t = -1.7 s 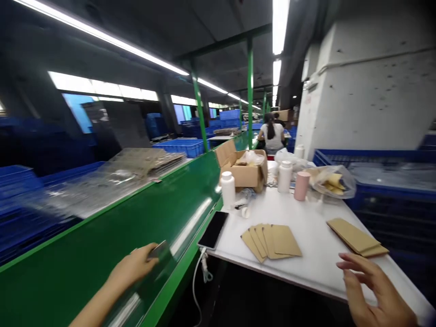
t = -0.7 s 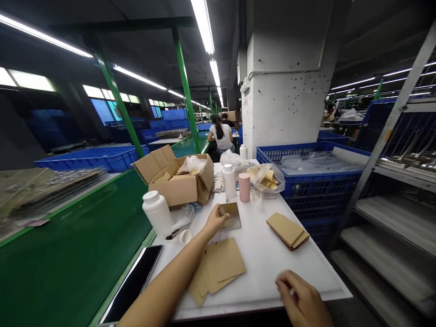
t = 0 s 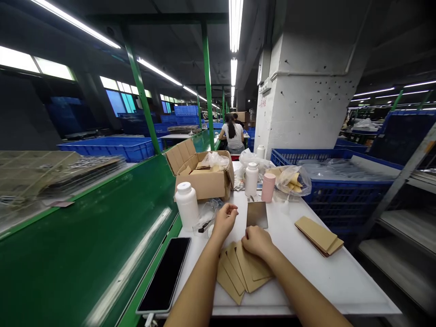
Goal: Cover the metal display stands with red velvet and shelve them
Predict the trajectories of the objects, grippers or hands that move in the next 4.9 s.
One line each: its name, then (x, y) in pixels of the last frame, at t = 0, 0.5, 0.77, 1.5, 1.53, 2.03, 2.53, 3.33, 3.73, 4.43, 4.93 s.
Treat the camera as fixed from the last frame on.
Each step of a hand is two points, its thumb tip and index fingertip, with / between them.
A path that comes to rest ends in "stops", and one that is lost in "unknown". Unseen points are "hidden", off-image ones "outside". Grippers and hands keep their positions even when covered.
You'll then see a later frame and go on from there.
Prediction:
red velvet adhesive sheet: (260, 264) (268, 262) (265, 263) (247, 216) (243, 215) (247, 222) (247, 222) (261, 207) (261, 217) stops
tan backing paper: (260, 264) (269, 264) (266, 264) (341, 239) (349, 239) (291, 179) (290, 182) (297, 183) stops
left hand: (236, 210)/(236, 209) (264, 231)/(259, 239) (263, 235)/(260, 239) (237, 207)/(240, 207) (235, 207)/(238, 205) (236, 209)/(236, 210) (237, 208)/(237, 211) (240, 210)/(245, 211) (256, 215)/(252, 219) (253, 207)/(248, 217) (252, 208)/(248, 217)
right hand: (246, 237)/(247, 240) (263, 231)/(265, 242) (262, 232)/(262, 243) (352, 247)/(359, 249) (361, 244)/(368, 247) (296, 170)/(295, 172) (289, 174)/(288, 175) (266, 205)/(266, 210) (272, 217)/(269, 214) (266, 208)/(270, 218) (266, 209)/(269, 219)

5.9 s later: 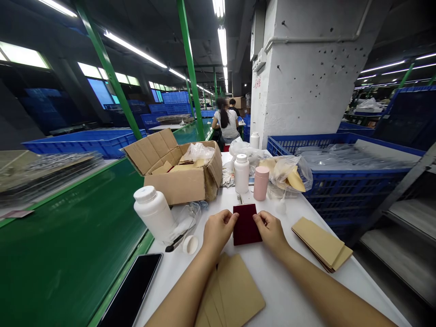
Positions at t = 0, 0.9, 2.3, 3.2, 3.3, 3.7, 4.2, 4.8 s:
left hand: (237, 214)/(232, 225) (236, 213)/(232, 224) (234, 207)/(234, 202) (253, 201)/(244, 206) (248, 197)/(243, 206) (241, 213)/(234, 203) (238, 230)/(234, 221) (240, 235)/(239, 223)
right hand: (254, 215)/(258, 226) (254, 214)/(259, 226) (254, 213)/(259, 225) (258, 213)/(266, 230) (259, 212)/(266, 228) (252, 211)/(254, 217) (255, 228)/(253, 223) (259, 234)/(250, 221)

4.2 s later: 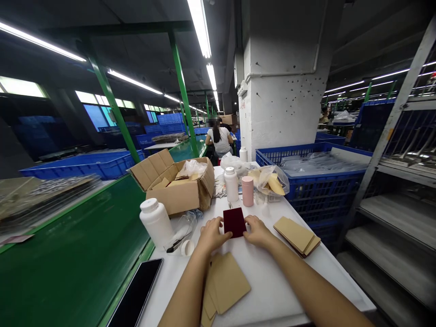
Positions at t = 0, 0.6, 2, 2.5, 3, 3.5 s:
square metal display stand: (234, 223) (235, 223) (238, 210) stops
red velvet adhesive sheet: (234, 223) (235, 223) (238, 209) stops
left hand: (229, 232)/(226, 225) (231, 236)/(230, 227) (241, 226)/(238, 212) (242, 227)/(236, 208) (244, 228)/(238, 209) (239, 228)/(236, 209)
right hand: (244, 230)/(242, 226) (247, 235)/(240, 225) (259, 206)/(243, 213) (251, 213)/(244, 207) (250, 214)/(247, 216) (247, 218)/(244, 216)

